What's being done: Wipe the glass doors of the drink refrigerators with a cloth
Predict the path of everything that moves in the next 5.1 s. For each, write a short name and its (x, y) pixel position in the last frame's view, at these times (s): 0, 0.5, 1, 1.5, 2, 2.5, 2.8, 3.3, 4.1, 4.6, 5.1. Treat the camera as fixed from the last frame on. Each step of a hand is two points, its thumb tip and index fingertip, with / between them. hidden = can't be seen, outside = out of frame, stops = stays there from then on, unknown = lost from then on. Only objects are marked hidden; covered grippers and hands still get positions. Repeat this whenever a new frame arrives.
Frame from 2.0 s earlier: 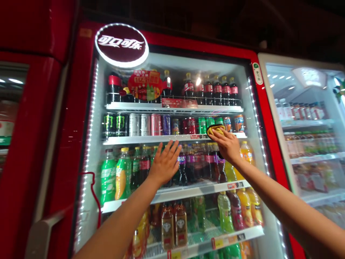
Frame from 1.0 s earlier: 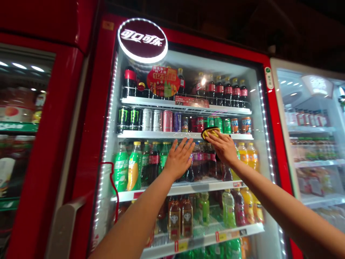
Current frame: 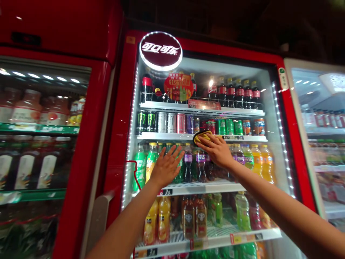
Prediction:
yellow cloth with dark edging: (203, 138) (194, 137) (193, 132) (181, 132) (173, 128) (157, 129) (172, 121) (153, 122) (123, 135) (122, 133) (135, 144)
right hand: (207, 148)/(195, 143) (199, 148)/(186, 143) (196, 142)/(186, 135) (185, 141)/(175, 136) (173, 139)/(166, 132) (158, 141)/(147, 133) (170, 129)/(164, 122) (152, 132)/(142, 122) (124, 144)/(112, 143) (126, 143)/(112, 141) (137, 154)/(123, 152)

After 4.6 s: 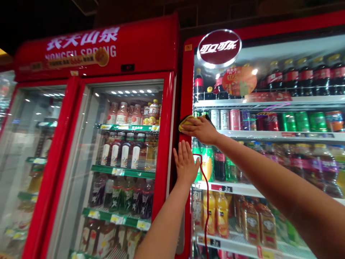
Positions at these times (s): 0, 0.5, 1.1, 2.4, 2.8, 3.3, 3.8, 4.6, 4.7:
yellow cloth with dark edging: (189, 125) (200, 134) (231, 130) (271, 124) (277, 126) (299, 123) (318, 121) (324, 129) outside
left hand: (198, 156)/(187, 142) (198, 157)/(189, 142) (201, 159)/(197, 143) (246, 159)/(248, 141) (259, 157)/(260, 139) unknown
right hand: (192, 134)/(181, 132) (202, 143)/(191, 141) (225, 142)/(218, 131) (269, 136)/(257, 125) (278, 138)/(264, 125) (297, 136)/(284, 123) (314, 135)/(300, 120) (325, 142)/(307, 130) outside/(328, 119)

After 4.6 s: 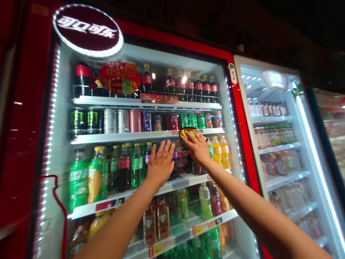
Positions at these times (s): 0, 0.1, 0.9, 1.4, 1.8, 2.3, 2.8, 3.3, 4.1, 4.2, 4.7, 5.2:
yellow cloth with dark edging: (189, 135) (200, 127) (211, 136) (238, 131) (245, 137) (248, 151) (246, 151) (232, 147) (227, 138) (223, 147) (212, 152) (203, 156)
left hand: (174, 162)/(176, 144) (179, 161)/(180, 144) (200, 156)/(201, 140) (212, 159)/(214, 146) (212, 158)/(215, 145) (212, 158)/(217, 145) (213, 159)/(216, 145) (212, 159)/(216, 145) (212, 161)/(213, 147) (210, 164)/(213, 149) (186, 170)/(190, 153) (182, 174)/(185, 156)
right hand: (190, 145)/(181, 137) (200, 137)/(192, 127) (213, 145)/(204, 135) (234, 138)/(233, 127) (241, 142)/(239, 131) (245, 158)/(241, 147) (244, 156)/(240, 145) (234, 153)/(226, 147) (226, 147)/(221, 136) (225, 154)/(217, 145) (218, 160)/(208, 153) (205, 162)/(195, 157)

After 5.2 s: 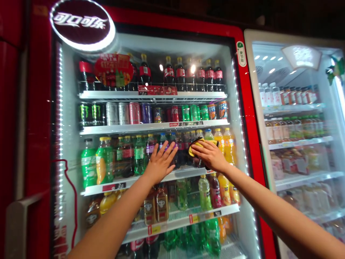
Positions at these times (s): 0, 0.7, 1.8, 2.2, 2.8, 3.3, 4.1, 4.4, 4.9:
yellow cloth with dark edging: (198, 149) (191, 138) (173, 147) (167, 153) (150, 145) (125, 143) (105, 155) (87, 168) (56, 174)
left hand: (175, 166)/(178, 149) (200, 157)/(202, 139) (179, 163)/(184, 149) (173, 167)/(175, 152) (161, 159)/(161, 146) (139, 156)/(137, 143) (115, 171)/(116, 156) (104, 177)/(100, 162) (82, 178)/(66, 165)
right hand: (200, 155)/(190, 149) (211, 137)/(206, 129) (197, 175)/(183, 172) (197, 177)/(186, 173) (184, 180)/(173, 179) (165, 184)/(156, 182) (131, 199)/(125, 196) (129, 203)/(122, 199) (129, 198)/(114, 197)

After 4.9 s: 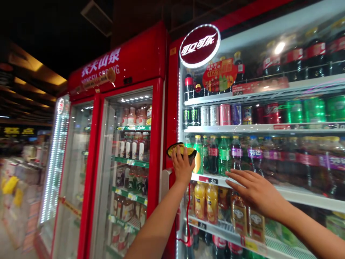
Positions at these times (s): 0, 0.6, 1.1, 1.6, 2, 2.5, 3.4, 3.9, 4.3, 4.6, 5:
yellow cloth with dark edging: (180, 151) (177, 142) (178, 158) (192, 160) (205, 151) (216, 146) (221, 128) (219, 129) (239, 138) (286, 149) (267, 127)
left hand: (192, 158)/(185, 146) (188, 147)/(182, 138) (190, 160)/(181, 152) (199, 174)/(202, 162) (214, 163)/(214, 150) (227, 160)/(228, 147) (237, 136)/(231, 124) (238, 138)/(231, 124) (251, 152)/(254, 138) (299, 170)/(310, 153) (289, 137)/(278, 122)
right hand: (239, 188)/(225, 182) (230, 186)/(217, 179) (232, 192)/(220, 185) (240, 191)/(228, 183) (250, 189)/(237, 181) (272, 199)/(257, 189) (317, 205)/(292, 191) (337, 206)/(307, 189) outside outside outside

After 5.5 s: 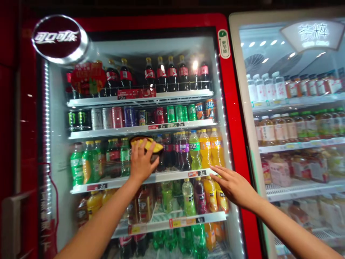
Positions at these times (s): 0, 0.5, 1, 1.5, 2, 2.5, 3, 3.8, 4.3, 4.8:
yellow cloth with dark edging: (146, 146) (183, 139) (210, 128) (231, 135) (239, 148) (220, 148) (199, 153) (181, 166) (159, 168) (138, 169)
left hand: (156, 156)/(155, 142) (191, 155)/(194, 141) (220, 142)/(220, 128) (240, 152)/(243, 137) (245, 169)/(250, 154) (229, 166)/(233, 150) (210, 169)/(210, 153) (186, 185)/(191, 169) (167, 184)/(168, 169) (149, 182)/(148, 167)
right hand: (223, 183)/(209, 176) (230, 181)/(218, 171) (242, 186)/(230, 173) (271, 187)/(256, 176) (275, 191)/(256, 175) (275, 194)/(255, 174) (260, 190)/(241, 171) (219, 187)/(203, 173) (202, 192)/(184, 178) (182, 199)/(166, 187)

